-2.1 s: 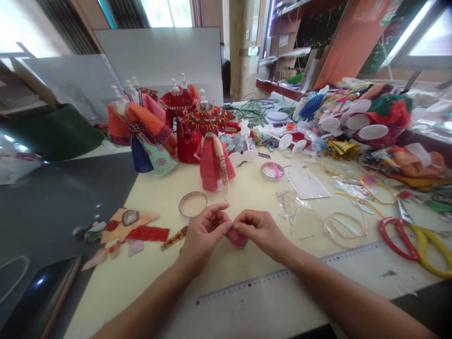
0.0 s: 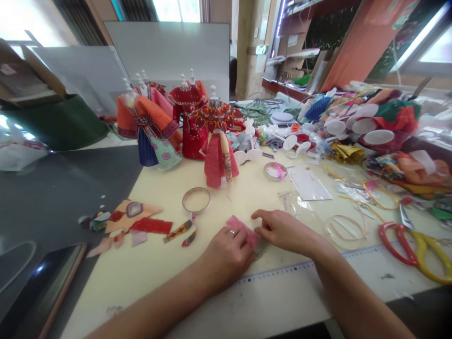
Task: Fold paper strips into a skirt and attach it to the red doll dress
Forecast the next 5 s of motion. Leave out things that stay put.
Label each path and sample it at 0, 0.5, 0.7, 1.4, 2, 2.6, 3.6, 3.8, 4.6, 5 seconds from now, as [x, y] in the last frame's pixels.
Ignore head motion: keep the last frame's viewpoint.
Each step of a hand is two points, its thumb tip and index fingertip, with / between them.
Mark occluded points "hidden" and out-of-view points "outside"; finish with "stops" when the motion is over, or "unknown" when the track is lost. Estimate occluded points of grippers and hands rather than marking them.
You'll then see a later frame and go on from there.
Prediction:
pink patterned skirt panel: [244, 234] [244, 235] [244, 233] [244, 240] [235, 224] stops
orange patterned strip with pink tip: [189, 237] [189, 237] [189, 237] [187, 235] [219, 252] [266, 265] [274, 272] [272, 267] [263, 253] [265, 252]
left hand: [252, 249]/[248, 248] [257, 263]/[254, 244] [258, 262]/[253, 248] [189, 241]/[187, 240] [220, 247]/[217, 238] [256, 298]/[254, 263] [262, 252]/[258, 224] [259, 245]/[259, 220] [251, 235]/[260, 220] [252, 232]/[258, 215]
right hand: [262, 227]/[252, 220] [260, 210]/[255, 208] [258, 209]/[253, 207] [250, 233]/[245, 239] [235, 263]/[228, 277] [266, 258]/[260, 262] [268, 272]/[254, 255] [271, 272]/[260, 252] [282, 282]/[270, 274] [283, 289]/[271, 281]

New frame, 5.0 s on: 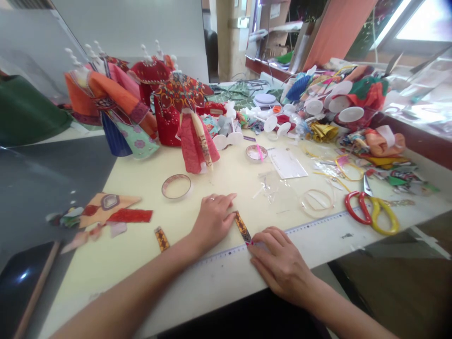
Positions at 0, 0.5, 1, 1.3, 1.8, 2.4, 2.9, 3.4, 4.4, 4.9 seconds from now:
left hand: [232, 212]/[238, 196] [234, 208]/[236, 191] [230, 210]/[236, 211] [230, 210]/[238, 213] [235, 220]/[245, 217] [245, 237]/[252, 237] [241, 235]/[249, 234] [238, 234]/[251, 236] [235, 237]/[251, 239] [238, 239]/[253, 241]
right hand: [258, 257]/[248, 252] [256, 260]/[246, 253] [256, 260]/[247, 254] [256, 260]/[247, 254] [256, 259]/[247, 253] [295, 291]/[287, 286] [418, 237]/[406, 237] [409, 227]/[399, 222] [406, 223]/[397, 221] [424, 230]/[418, 229]

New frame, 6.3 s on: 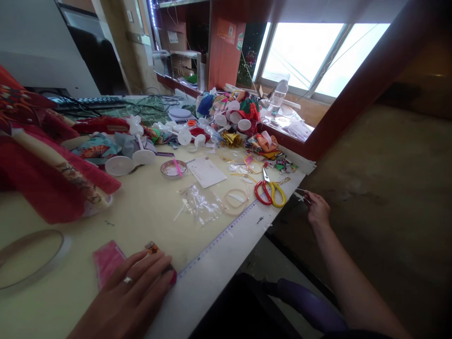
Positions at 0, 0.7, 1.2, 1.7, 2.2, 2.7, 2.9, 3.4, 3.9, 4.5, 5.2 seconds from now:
orange patterned strip with pink tip: [160, 260] [160, 260] [157, 262] [117, 278] stops
thin rhinestone trim strip: [302, 191] [302, 189] [305, 182] [264, 191] [204, 233] [183, 244] [181, 249] [185, 251] [193, 248] [181, 277] [178, 287]
left hand: [153, 285]/[174, 275] [153, 286]/[173, 278] [152, 282]/[170, 277] [147, 314]/[160, 287] [161, 305]/[167, 280] [131, 298]/[142, 280] [138, 301]/[147, 284] [145, 306]/[150, 277] [174, 310]/[179, 285] [174, 300]/[186, 284] [175, 306]/[179, 296]
right hand: [314, 190]/[311, 189] [310, 185]/[307, 185] [307, 181]/[310, 182] [272, 193]/[270, 192] [211, 233]/[209, 235] [191, 244]/[192, 247] [187, 247]/[188, 253] [191, 249]/[191, 255] [199, 247]/[201, 253] [187, 268]/[191, 275] [183, 282]/[187, 287]

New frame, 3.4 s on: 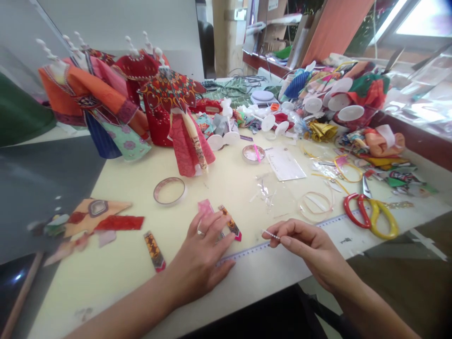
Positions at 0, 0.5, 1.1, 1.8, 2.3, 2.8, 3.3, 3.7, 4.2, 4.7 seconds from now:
thin rhinestone trim strip: [273, 235] [280, 236] [272, 257] [270, 264] [267, 265] [259, 260] [249, 257] [244, 256] [248, 256] [247, 267]
left hand: [231, 258]/[235, 238] [252, 275]/[256, 258] [263, 270]/[271, 263] [263, 276]/[265, 269] [265, 275]/[265, 275] [242, 259]/[246, 263] [227, 262]/[234, 272] [221, 258]/[227, 270] [227, 259]/[232, 265] [234, 268]/[239, 270]
right hand: [280, 237]/[278, 242] [288, 239]/[288, 245] [285, 255]/[287, 262] [282, 265]/[284, 270] [280, 265]/[280, 270] [276, 265]/[274, 269] [269, 262]/[259, 256] [267, 261]/[254, 250] [269, 256]/[261, 244] [253, 277]/[254, 275]

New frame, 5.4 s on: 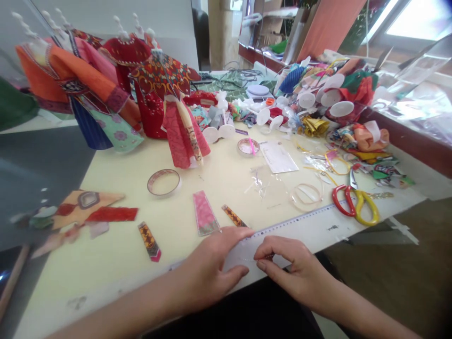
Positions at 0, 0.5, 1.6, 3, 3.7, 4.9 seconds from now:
orange patterned strip with pink tip: [235, 218] [235, 218] [235, 218] [261, 221] [265, 221] [266, 221]
thin rhinestone trim strip: [254, 260] [251, 258] [246, 241] [260, 223] [265, 222] [266, 224]
left hand: [245, 266]/[254, 233] [249, 265]/[260, 248] [238, 252]/[243, 253] [256, 222]/[258, 227] [261, 221]/[263, 224] [263, 222]/[265, 225]
right hand: [261, 260]/[261, 269] [256, 259]/[253, 268] [258, 247]/[251, 244] [280, 238]/[270, 232] stops

